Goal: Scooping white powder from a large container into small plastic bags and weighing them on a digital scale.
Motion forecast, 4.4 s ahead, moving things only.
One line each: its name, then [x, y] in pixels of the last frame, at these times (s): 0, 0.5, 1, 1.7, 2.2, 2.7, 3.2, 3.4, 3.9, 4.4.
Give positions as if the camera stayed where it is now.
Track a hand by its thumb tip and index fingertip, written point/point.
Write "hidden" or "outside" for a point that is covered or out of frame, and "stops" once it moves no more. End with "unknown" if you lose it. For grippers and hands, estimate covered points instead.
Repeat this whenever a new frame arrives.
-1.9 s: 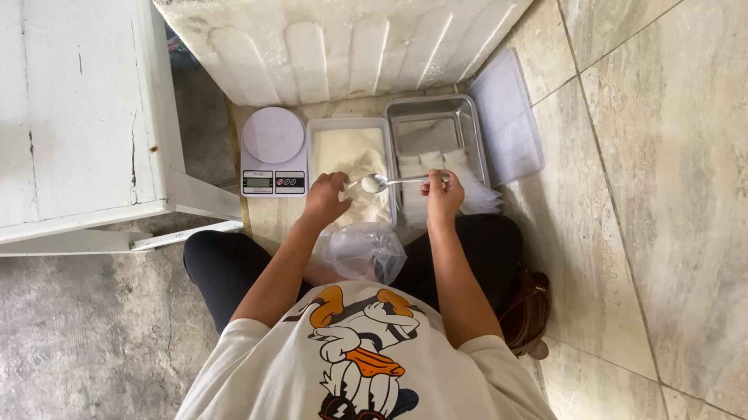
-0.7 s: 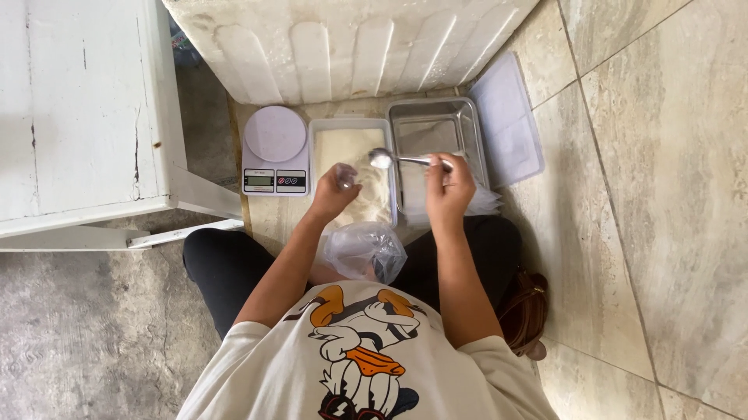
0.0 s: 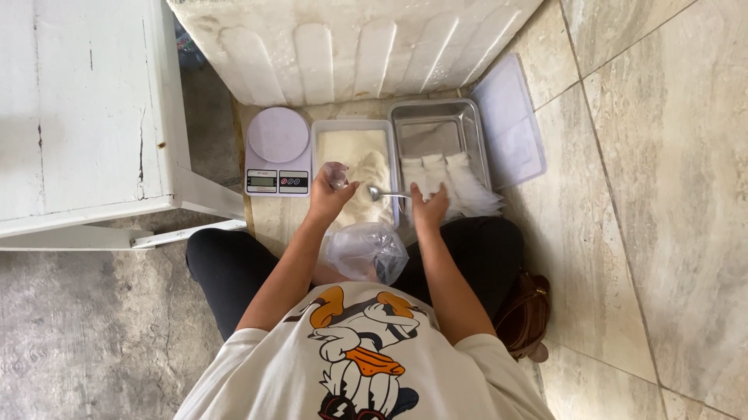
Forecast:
small clear plastic bag: [337, 176] [353, 182] [358, 183] [361, 177] [363, 171] [361, 176] [400, 163] [420, 144] [415, 168] [411, 167]
left hand: [357, 185]/[345, 171] [373, 198]/[357, 167] [357, 194]/[357, 177] [363, 190]/[351, 177] [361, 183]/[359, 178] [359, 186]/[350, 171] [350, 191]/[312, 175] stops
right hand: [411, 186]/[441, 186] [359, 178]/[360, 175] [364, 175]/[364, 172] [376, 165]/[375, 162] [377, 168]/[376, 162] [371, 172]/[370, 170] [408, 162]/[406, 158] [431, 145]/[427, 139] [416, 179]/[409, 171] [409, 159]/[406, 151]

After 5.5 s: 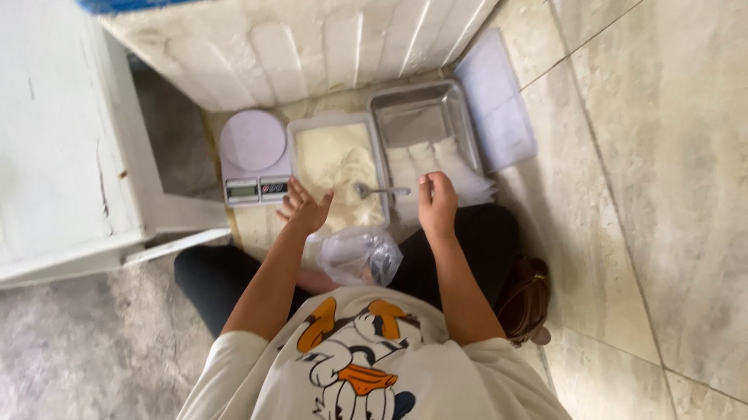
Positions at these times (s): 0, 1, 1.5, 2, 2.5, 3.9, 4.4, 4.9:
small clear plastic bag: hidden hidden [360, 243] [374, 214] [364, 211] [361, 202] stops
left hand: [332, 191]/[292, 179] [332, 191]/[295, 180] [327, 194]/[294, 183] [365, 209]/[363, 188] [356, 201]/[354, 197] [341, 192]/[343, 199] stops
right hand: [423, 178]/[423, 183] [356, 254]/[356, 249] [366, 244]/[366, 241] [389, 207]/[386, 203] [371, 209]/[376, 190] [382, 188]/[381, 185] stops

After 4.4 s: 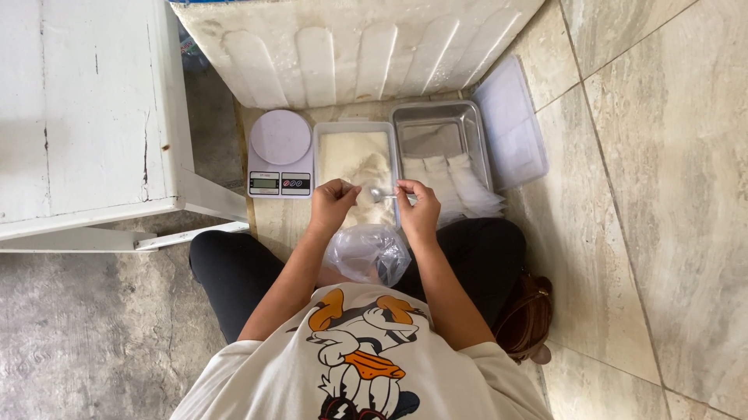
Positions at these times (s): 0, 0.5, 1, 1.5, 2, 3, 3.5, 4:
small clear plastic bag: [376, 198] [377, 198] [376, 197] [370, 197] [366, 198] [357, 194] [347, 194] [340, 194]
left hand: [358, 190]/[355, 197] [359, 190]/[358, 194] [362, 189]/[361, 194] [358, 189]/[357, 185] [378, 216]/[373, 180] [364, 201]/[353, 186] [360, 197]/[346, 187] [354, 195]/[338, 185]
right hand: [396, 191]/[398, 184] [397, 187]/[396, 186] [391, 191]/[392, 190] [383, 194]/[381, 188] [371, 201]/[368, 191] [405, 178]/[418, 163] [401, 202]/[415, 199] [387, 194]/[381, 189]

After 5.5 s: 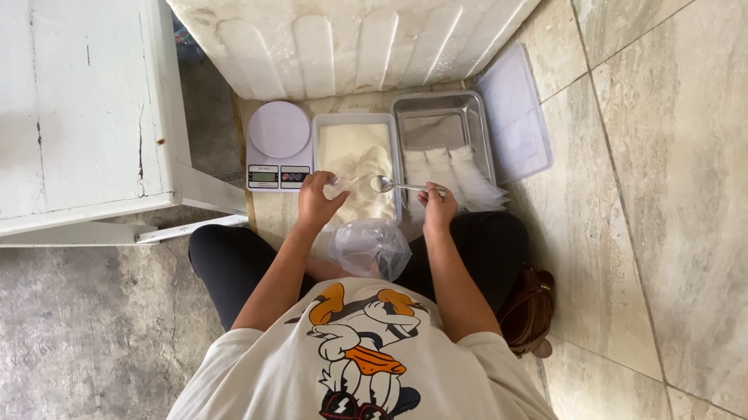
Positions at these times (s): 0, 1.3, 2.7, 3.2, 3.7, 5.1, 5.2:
metal spoon: [407, 187] [406, 175] [372, 176] [403, 177] [393, 189] stops
small clear plastic bag: [338, 188] [345, 185] [359, 180] [335, 170] [344, 176] [371, 174] [371, 173]
left hand: [348, 196]/[333, 181] [348, 196]/[342, 175] [376, 192]/[367, 172] [349, 175]/[344, 163] [349, 182]/[355, 166] [364, 170]/[363, 170] [364, 170]/[363, 169]
right hand: [430, 186]/[430, 185] [437, 168]/[435, 166] [376, 179]/[367, 176] [422, 175]/[417, 174] [423, 175]/[442, 174] [382, 172]/[380, 169] [382, 172]/[380, 169]

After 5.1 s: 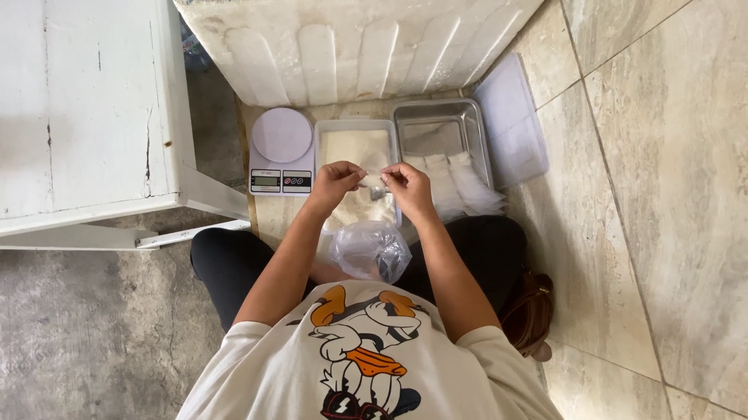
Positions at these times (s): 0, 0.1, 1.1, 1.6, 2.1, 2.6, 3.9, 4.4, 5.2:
small clear plastic bag: [373, 176] [373, 174] [406, 167] [437, 163] [434, 160] [440, 171] [441, 179] stops
left hand: [366, 172]/[365, 172] [366, 172]/[365, 172] [354, 205]/[335, 176] [359, 205]/[335, 177] [354, 202]/[332, 173] [353, 198]/[332, 171] [352, 198]/[337, 176] stops
right hand: [383, 174]/[381, 171] [383, 174]/[382, 171] [412, 170]/[410, 164] [442, 173]/[442, 170] [434, 157]/[431, 149] [429, 170]/[428, 162] [380, 249]/[378, 251] [367, 238]/[367, 230] [369, 239]/[365, 239]

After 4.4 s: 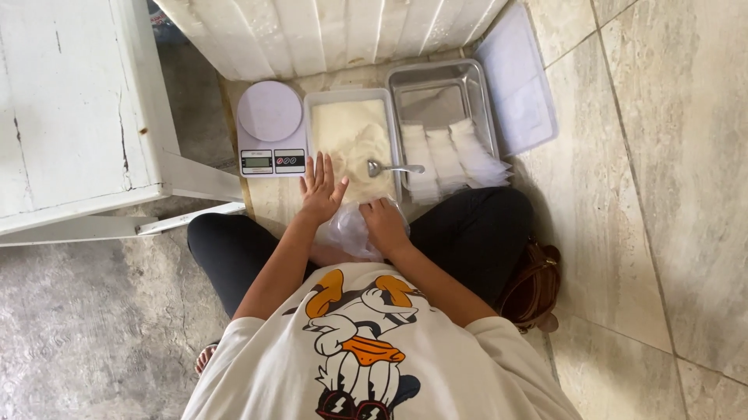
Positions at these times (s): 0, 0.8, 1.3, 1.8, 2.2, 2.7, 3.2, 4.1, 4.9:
small clear plastic bag: hidden hidden hidden [365, 230] [375, 221] [373, 201] [364, 187] [372, 183] [369, 176]
right hand: [366, 219]/[365, 212] [367, 222]/[363, 222] [364, 222]/[370, 224] [364, 220]/[362, 217] [382, 207]/[380, 205] [379, 186]/[373, 190] [380, 190]/[382, 187] [368, 191]/[386, 167] [391, 160]/[384, 153]

